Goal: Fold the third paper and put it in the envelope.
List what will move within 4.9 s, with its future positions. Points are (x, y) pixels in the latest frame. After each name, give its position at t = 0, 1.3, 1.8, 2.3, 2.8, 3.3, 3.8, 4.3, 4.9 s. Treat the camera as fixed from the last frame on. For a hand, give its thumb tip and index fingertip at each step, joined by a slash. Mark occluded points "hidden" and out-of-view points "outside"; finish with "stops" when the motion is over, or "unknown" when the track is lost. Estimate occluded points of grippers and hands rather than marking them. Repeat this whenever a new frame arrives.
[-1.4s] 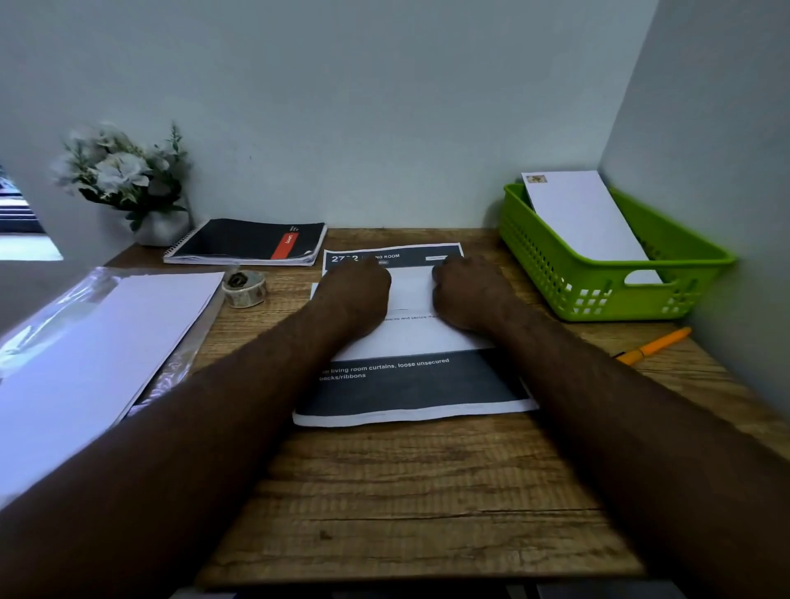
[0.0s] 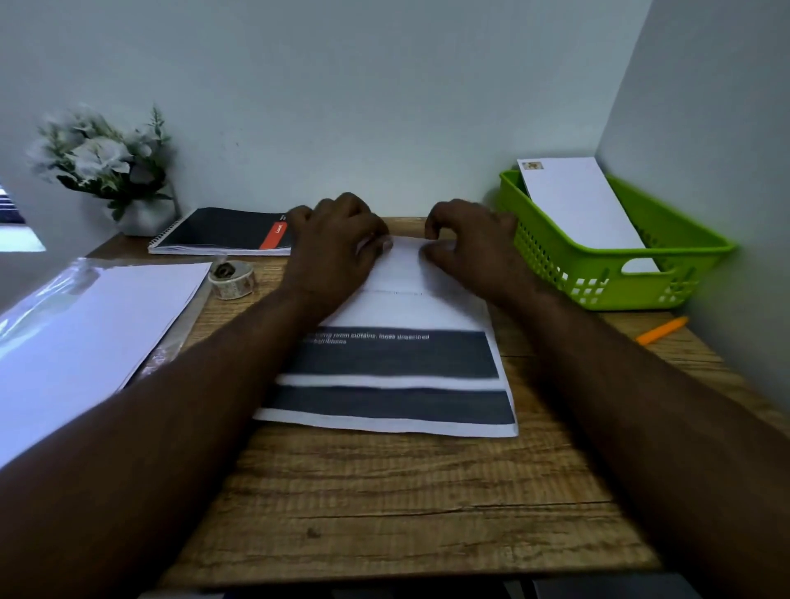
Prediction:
folded printed paper sheet: (397, 309) (413, 301) (402, 302) (394, 302) (392, 306) (398, 301) (395, 288) (393, 282) (399, 280)
left hand: (384, 241)/(381, 236) (393, 281)/(391, 255) (368, 278)/(361, 259) (330, 281)/(316, 259) (376, 280)/(378, 269) (368, 283)/(347, 256) (362, 246)/(365, 218) (345, 272)/(357, 276) (395, 282)/(388, 266)
right hand: (428, 249)/(429, 239) (437, 270)/(442, 269) (451, 266)/(457, 269) (443, 267)/(453, 267) (399, 288)/(392, 267) (431, 283)/(426, 257) (446, 280)/(434, 219) (438, 286)/(426, 282) (412, 280)/(398, 264)

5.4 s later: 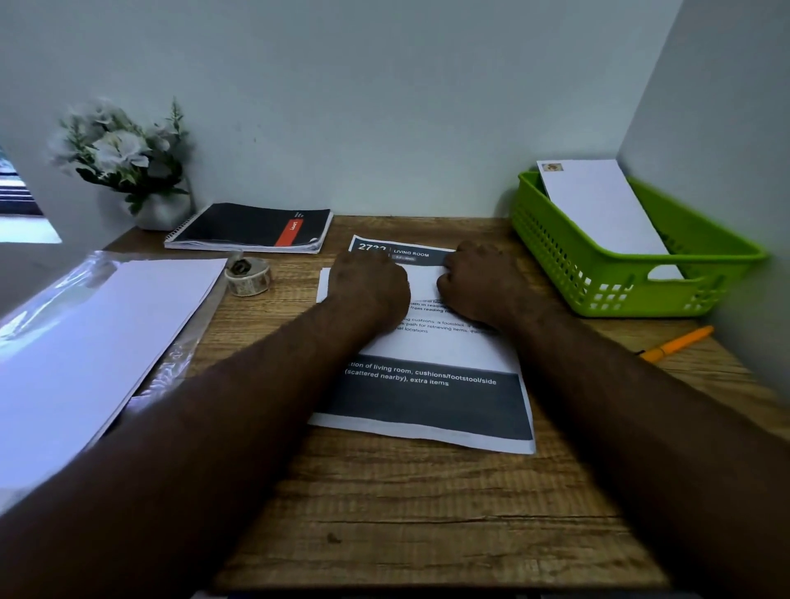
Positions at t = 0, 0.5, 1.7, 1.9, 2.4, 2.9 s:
folded printed paper sheet: (420, 283) (408, 282) (419, 224) (414, 283) stops
left hand: (399, 282)/(387, 272) (349, 264)/(344, 260) (376, 218)/(376, 217) (403, 257)/(396, 260) (405, 280)/(405, 258) (397, 290)/(370, 264)
right hand: (446, 273)/(455, 270) (452, 273)/(463, 259) (461, 236)/(465, 228) (448, 293)/(449, 288) (423, 280)/(409, 265) (460, 268)/(468, 266)

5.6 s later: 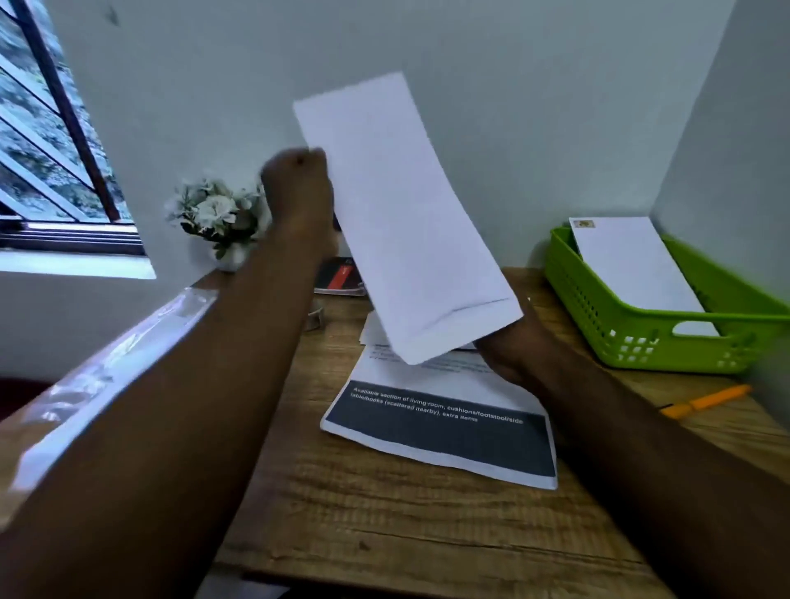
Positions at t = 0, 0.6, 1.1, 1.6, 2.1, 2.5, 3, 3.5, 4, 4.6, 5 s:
folded printed paper sheet: (385, 331) (393, 334) (399, 336) (399, 336) (399, 336) (399, 336) (399, 336) (399, 336) (440, 330) (487, 257) (483, 306)
long white envelope: (401, 216) (412, 280) (387, 263) (368, 246) (369, 278) (359, 276) (364, 277) (354, 261) (335, 258) (324, 258) (316, 257)
left hand: (329, 163)/(329, 173) (398, 269)/(396, 263) (384, 272)/(361, 251) (367, 232)/(399, 243) (331, 227)/(390, 253) (327, 228)/(374, 251) (321, 222)/(372, 242) (333, 229)/(376, 240) (314, 226)/(346, 237) (299, 227)/(331, 233) (291, 227)/(325, 233)
right hand: (446, 295)/(435, 286) (447, 312)/(450, 265) (448, 301)/(444, 266) (441, 302)/(430, 315) (438, 293)/(445, 289) (391, 342)/(389, 296) (400, 368)/(391, 295) (396, 379)/(398, 324) (439, 317)/(439, 293) (529, 249)/(519, 242) (490, 293)/(486, 297)

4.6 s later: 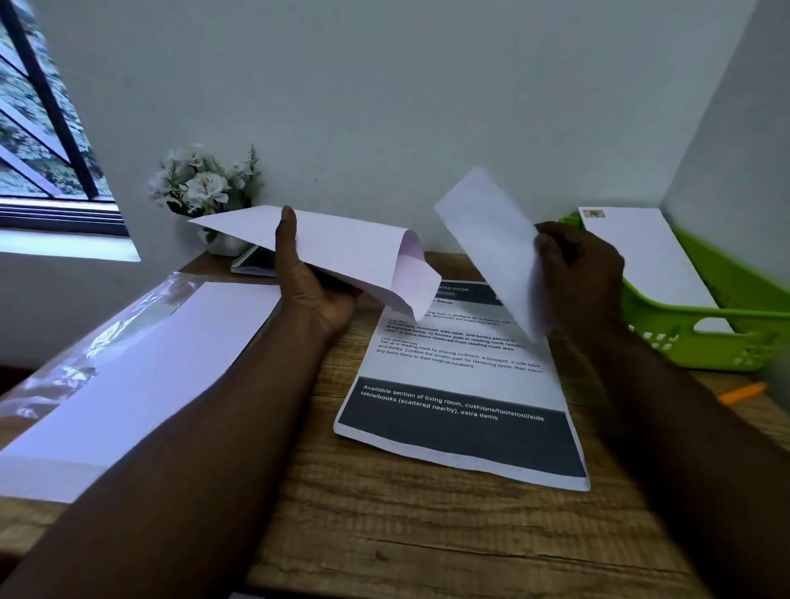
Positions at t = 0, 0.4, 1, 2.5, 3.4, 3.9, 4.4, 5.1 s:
folded printed paper sheet: (500, 247) (496, 298) (470, 295) hidden hidden hidden hidden hidden
long white envelope: (331, 245) (322, 242) (322, 243) (442, 290) (451, 301) (447, 309) (451, 309) (461, 294)
left hand: (301, 209)/(335, 217) (292, 209)/(328, 217) (297, 209)/(337, 219) (412, 261)/(376, 235) (423, 355)/(427, 352) (419, 365)/(424, 350) (419, 350)/(415, 341) (456, 339)/(462, 341)
right hand: (546, 239)/(535, 232) (504, 285)/(499, 290) (493, 276)/(490, 279) (419, 389)/(407, 336) (433, 362)/(445, 360) (477, 366)/(463, 366) (489, 374)/(477, 359) (472, 347)/(479, 347)

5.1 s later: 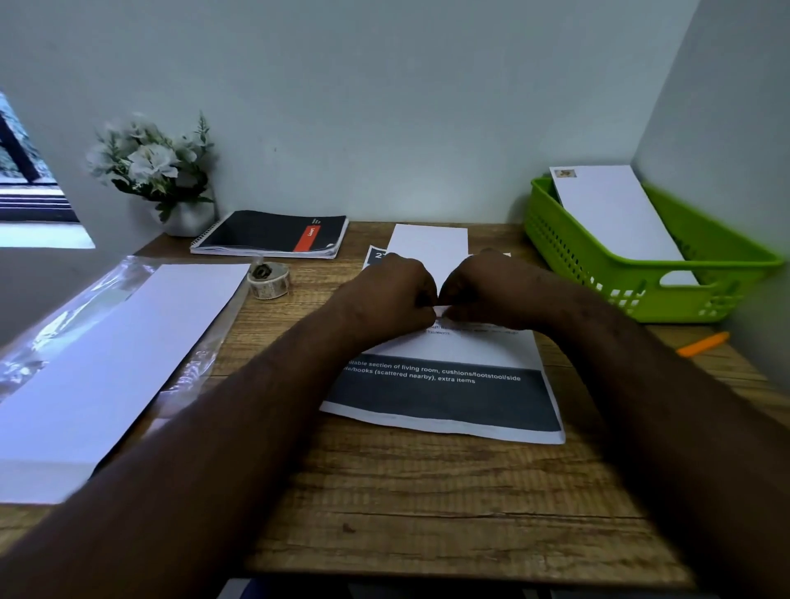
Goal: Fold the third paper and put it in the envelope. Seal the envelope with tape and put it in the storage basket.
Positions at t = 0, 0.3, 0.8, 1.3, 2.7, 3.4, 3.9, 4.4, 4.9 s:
long white envelope: (430, 262) (419, 255) (426, 165) (397, 289) (400, 306) stops
roll of stamp-patterned tape: (269, 280) (269, 280) hidden hidden (392, 271) (410, 271) (399, 284) (398, 299) (386, 302)
left hand: (426, 308)/(433, 310) (401, 300)/(412, 293) (357, 199)/(360, 183) (326, 292)/(314, 241) (394, 248)/(399, 261) (410, 237)/(423, 266) (408, 290)/(401, 274) (416, 287)/(423, 282) (400, 283)/(403, 291)
right hand: (443, 315)/(449, 315) (444, 285)/(442, 284) (473, 221)/(498, 176) (463, 280)/(472, 263) (408, 269)/(412, 239) (429, 255)/(431, 256) (440, 249)/(441, 255) (436, 253)/(434, 237) (431, 247)/(431, 229)

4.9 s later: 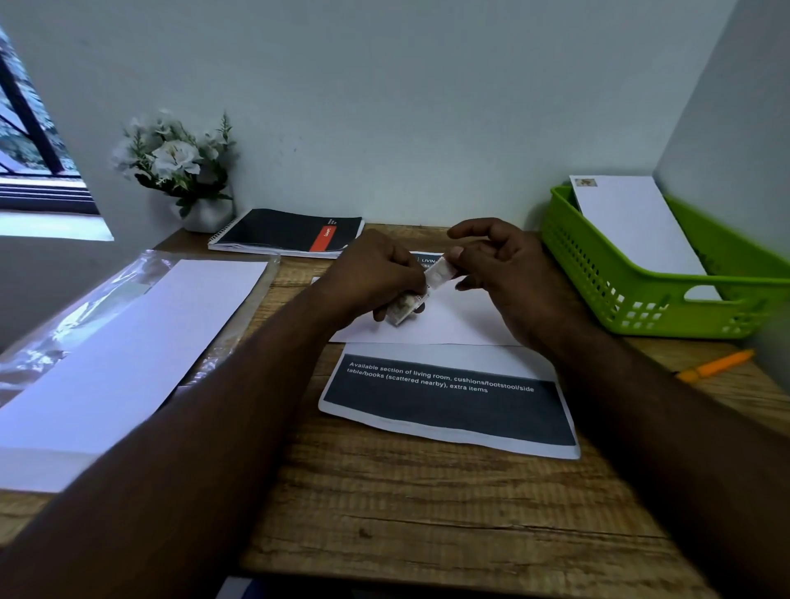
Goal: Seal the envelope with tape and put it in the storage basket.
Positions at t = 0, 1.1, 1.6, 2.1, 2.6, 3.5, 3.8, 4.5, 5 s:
long white envelope: (432, 314) (432, 314) (432, 314) (432, 314) (432, 314) (432, 314) (422, 311) (388, 321) (383, 321)
roll of stamp-patterned tape: (405, 306) (417, 309) (404, 303) (336, 244) (322, 251) (299, 264) stops
small stamp-like piece of tape: (441, 270) (441, 271) (486, 221) (456, 260) (442, 265) (442, 277) (472, 267) (484, 291) (478, 293)
left hand: (419, 287)/(422, 295) (435, 290)/(428, 283) (420, 281)/(419, 278) (352, 241)/(344, 228) (367, 240)/(362, 244) (439, 270)/(433, 281) (452, 284)/(442, 272) (466, 317)/(450, 295) (461, 319)/(466, 288)
right hand: (452, 252)/(453, 234) (442, 265)/(450, 242) (482, 221)/(496, 206) (458, 257)/(466, 258) (443, 262)/(454, 268) (453, 282)/(475, 268) (481, 271)/(489, 261) (486, 290)/(481, 279) (478, 291)/(472, 284)

